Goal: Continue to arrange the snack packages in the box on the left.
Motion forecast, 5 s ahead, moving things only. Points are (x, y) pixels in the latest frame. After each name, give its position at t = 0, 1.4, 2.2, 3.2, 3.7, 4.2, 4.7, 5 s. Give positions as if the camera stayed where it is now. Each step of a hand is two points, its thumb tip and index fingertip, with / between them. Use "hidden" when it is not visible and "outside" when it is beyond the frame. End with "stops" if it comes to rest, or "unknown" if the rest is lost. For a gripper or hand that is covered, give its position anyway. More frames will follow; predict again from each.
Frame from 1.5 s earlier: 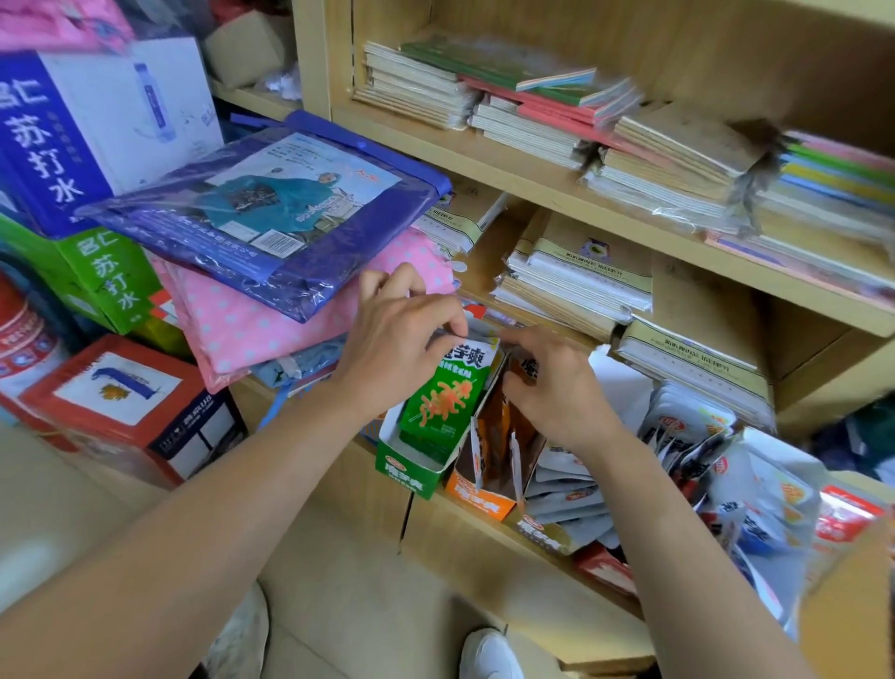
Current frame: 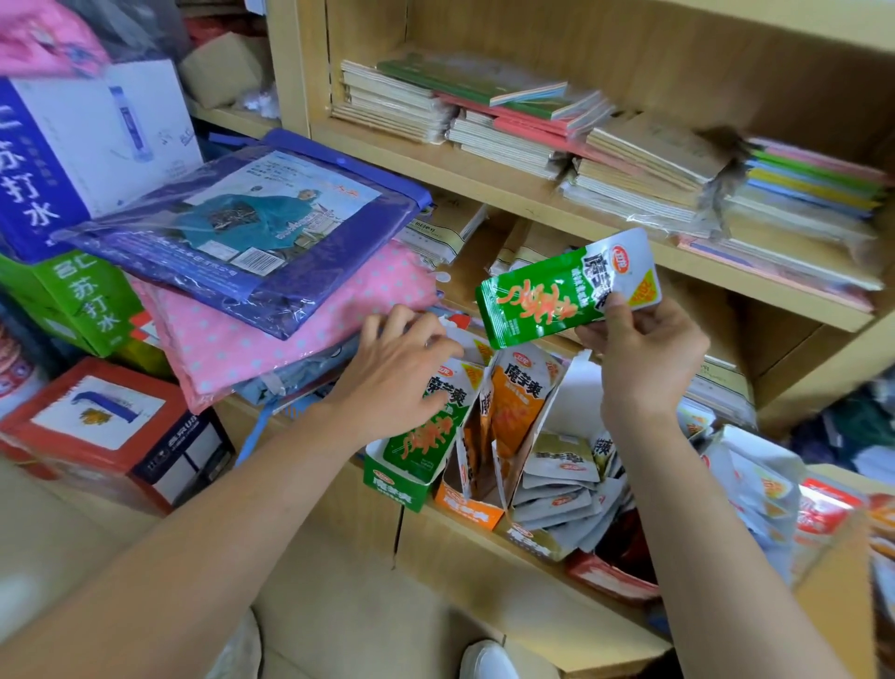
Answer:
green snack packet: (569, 290) (428, 421) (423, 426) (436, 419) (437, 432) stops
green display box: (408, 459) (408, 459) (404, 465) (427, 479) (466, 483) stops
orange snack packet: hidden hidden hidden (500, 448) (544, 397) (529, 394) (530, 397) (536, 384)
orange snack packet: (463, 462) (463, 462) (463, 462) (463, 462) (479, 470) (469, 464) (469, 430) (496, 441)
left hand: (449, 393)/(460, 350) (434, 375)/(434, 325) (407, 400)/(393, 391) (427, 402)/(448, 357) (476, 467)/(475, 456) (461, 460)/(468, 443) (441, 419)/(459, 394) (495, 386)/(482, 378)
right hand: (616, 296)/(611, 305) (452, 392)/(459, 332) (419, 408)/(428, 332) (472, 498)/(486, 438) (584, 387)/(577, 344) (564, 372)/(555, 357) (562, 376)/(544, 346) (537, 401)/(528, 362)

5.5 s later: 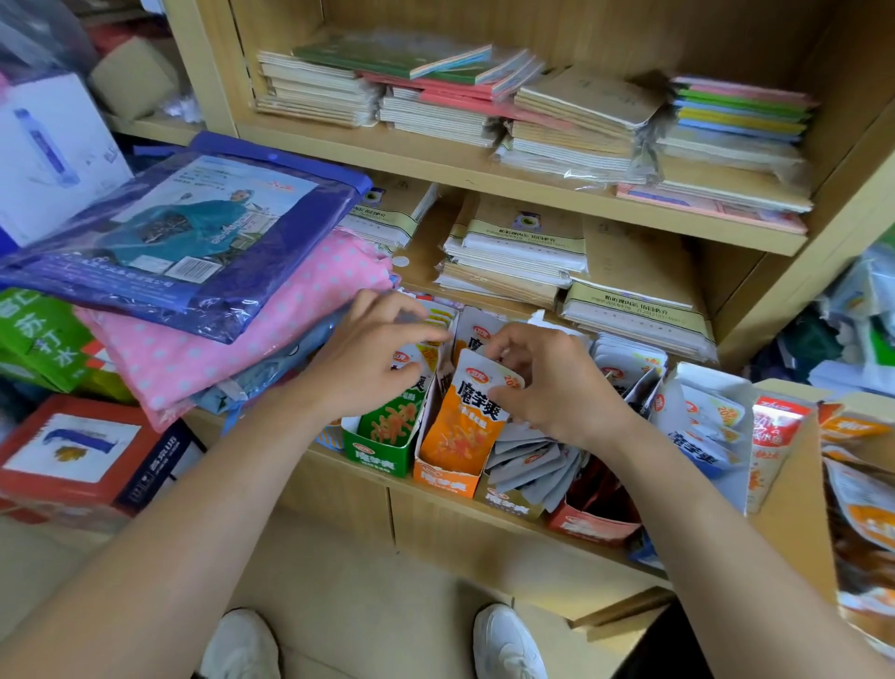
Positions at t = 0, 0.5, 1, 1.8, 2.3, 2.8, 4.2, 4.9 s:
orange snack packet: (468, 414) (469, 405) (476, 402) (467, 416) (462, 406) (461, 393) (481, 376) (486, 378)
left hand: (419, 364)/(448, 333) (454, 365)/(447, 353) (432, 340)/(434, 322) (472, 391)/(496, 373) (467, 370)/(468, 349) (464, 354)/(457, 339) (461, 349)/(454, 315) (460, 347)/(443, 339)
right hand: (489, 389)/(486, 363) (502, 374)/(503, 341) (507, 372)/(509, 333) (486, 376)/(491, 346) (488, 361)/(472, 353) (504, 330)/(497, 326) (513, 349)/(500, 318) (512, 326)/(508, 319)

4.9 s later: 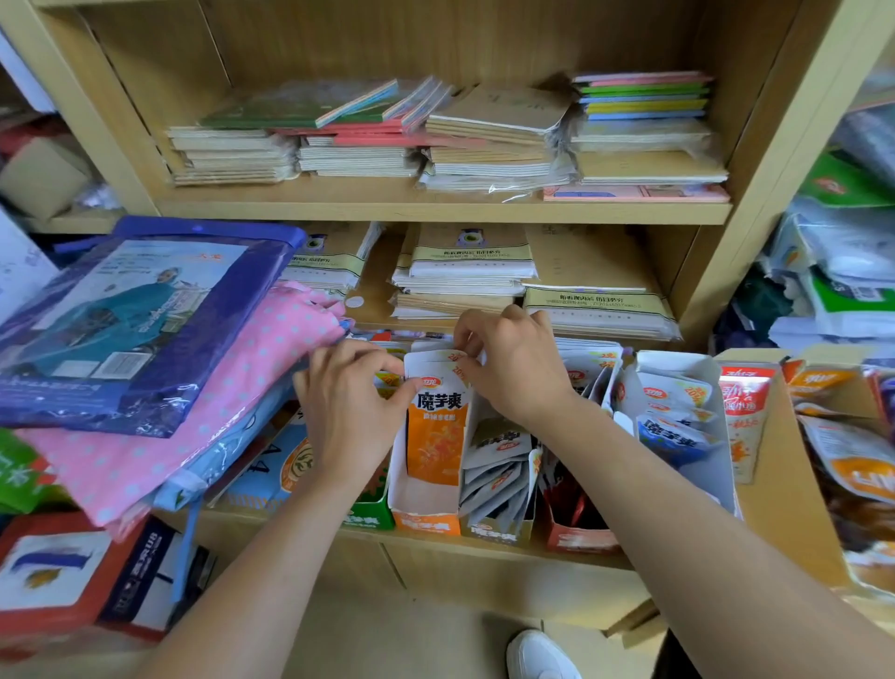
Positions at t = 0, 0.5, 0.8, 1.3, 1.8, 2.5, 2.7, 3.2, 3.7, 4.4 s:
orange snack packet: (436, 419) (410, 490) (410, 490) (410, 490) (410, 490) (410, 490) (410, 490) (410, 490) (410, 490) hidden
bunch of olive snack packets: (496, 473) (496, 473) (506, 475) (497, 442) (513, 403) (515, 381) (525, 366) (521, 376) (522, 381) hidden
left hand: (420, 382)/(400, 377) (480, 437)/(466, 395) (529, 505)/(509, 460) (470, 400)/(476, 410) (523, 343)/(536, 331) (546, 437)/(531, 426) (545, 411)/(518, 435) (531, 412)/(529, 434) (537, 405)/(540, 423) (471, 404)/(470, 397)
right hand: (466, 350)/(460, 344) (509, 386)/(501, 376) (558, 425)/(534, 425) (554, 438)/(527, 389) (550, 392)/(560, 347) (542, 345)/(552, 357) (541, 350)/(558, 360) (539, 364)/(552, 368) (547, 372)/(549, 370) (540, 393)/(531, 339)

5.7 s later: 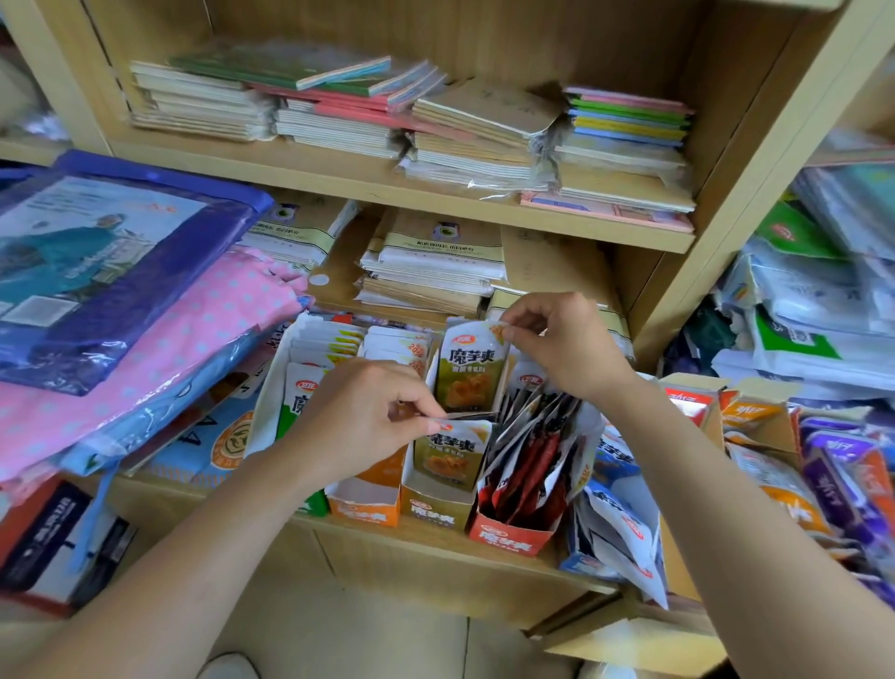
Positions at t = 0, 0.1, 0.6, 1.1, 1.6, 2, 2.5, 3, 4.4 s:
bunch of olive snack packets: (470, 368) (472, 363) (475, 342) (466, 350) (464, 351) (467, 352) (470, 351) (466, 350) (482, 353)
olive snack packet: (450, 451) (449, 452) (459, 401) (455, 401) (449, 419) (448, 425) (456, 402) (455, 406) hidden
left hand: (443, 422)/(449, 419) (437, 425)/(444, 419) (449, 360)/(448, 347) (438, 366)/(425, 344) (440, 380)/(423, 351) (449, 414)/(451, 307) (460, 402)/(450, 306) (451, 402)/(434, 312) (523, 429)/(523, 391)
right hand: (507, 332)/(504, 334) (513, 321)/(507, 325) (509, 332)/(491, 323) (478, 359)/(472, 328) (486, 355)/(476, 334) (489, 376)/(480, 327) (495, 378)/(487, 325) (474, 408)/(469, 347) (608, 463)/(594, 462)

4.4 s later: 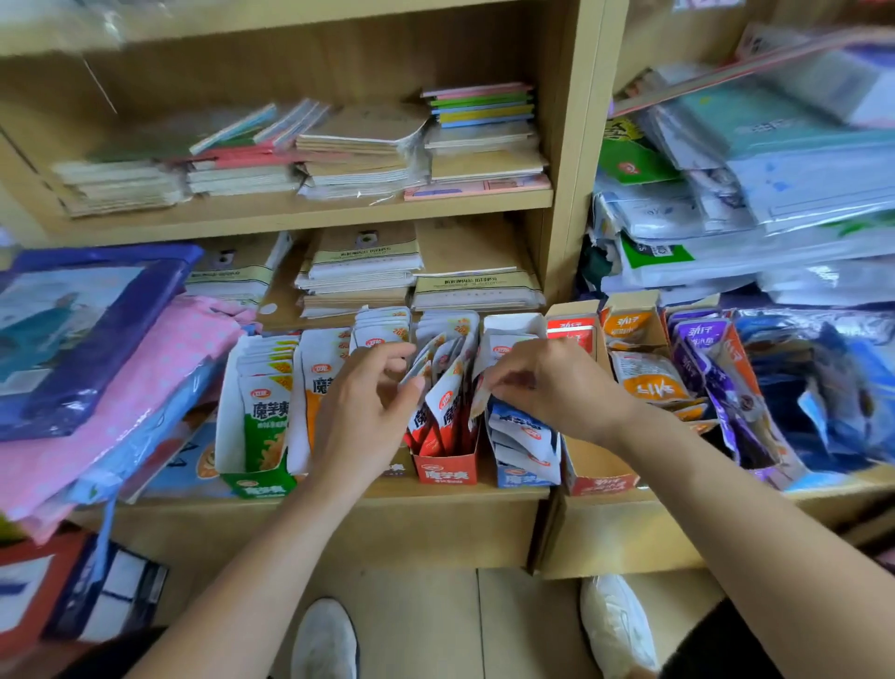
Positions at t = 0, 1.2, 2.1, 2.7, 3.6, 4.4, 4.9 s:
bunch of red snack packets: (441, 395) (454, 393) (427, 387) (424, 380) (438, 387) (444, 388) (432, 402)
left hand: (418, 377)/(413, 348) (450, 413)/(454, 378) (411, 361)/(415, 343) (414, 350)/(426, 334) (406, 379)/(414, 372) (435, 403)/(412, 323) (422, 438)/(417, 434)
right hand: (493, 386)/(482, 388) (499, 392)/(483, 355) (453, 385)/(453, 377) (438, 401)/(450, 384) (476, 354)/(478, 350) (480, 386)/(481, 329) (483, 395)/(465, 365)

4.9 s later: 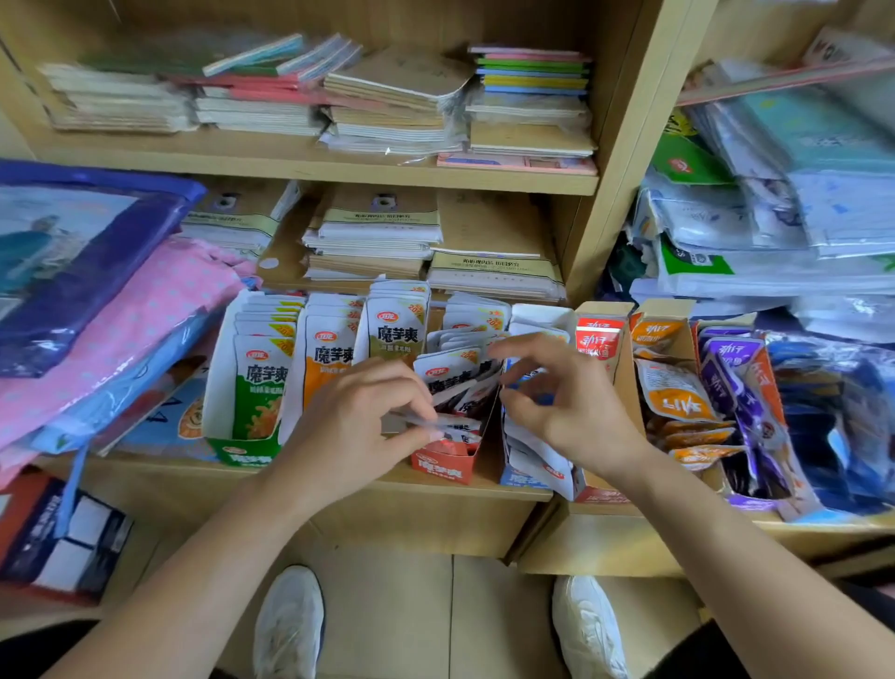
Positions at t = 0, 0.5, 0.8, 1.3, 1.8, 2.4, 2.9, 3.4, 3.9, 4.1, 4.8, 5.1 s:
bunch of red snack packets: (454, 392) (452, 402) (452, 408) (448, 406) (455, 402) (455, 401) (458, 408) (460, 408) (455, 406) (456, 381) (467, 356) (479, 351)
red snack packet: hidden hidden hidden hidden hidden hidden hidden hidden hidden (449, 423) (454, 416) (441, 367)
left hand: (437, 429)/(431, 424) (439, 432)/(424, 416) (434, 435)/(417, 404) (440, 434)/(444, 374) (441, 438)/(449, 392) (443, 438)/(446, 386) (448, 439)/(456, 384) (450, 437)/(460, 374) (458, 435)/(476, 373) (448, 409)/(453, 332) (432, 393)/(442, 378) (406, 325)/(408, 324)
right hand: (506, 390)/(492, 355) (474, 381)/(482, 385) (485, 372)/(477, 353) (473, 394)/(471, 396) (478, 357)/(486, 366) (495, 341)/(479, 338) (502, 316)/(518, 318) (498, 344)/(510, 341) (482, 374)/(473, 330) (473, 389)/(464, 356) (492, 333)/(493, 331) (500, 346)/(495, 340)

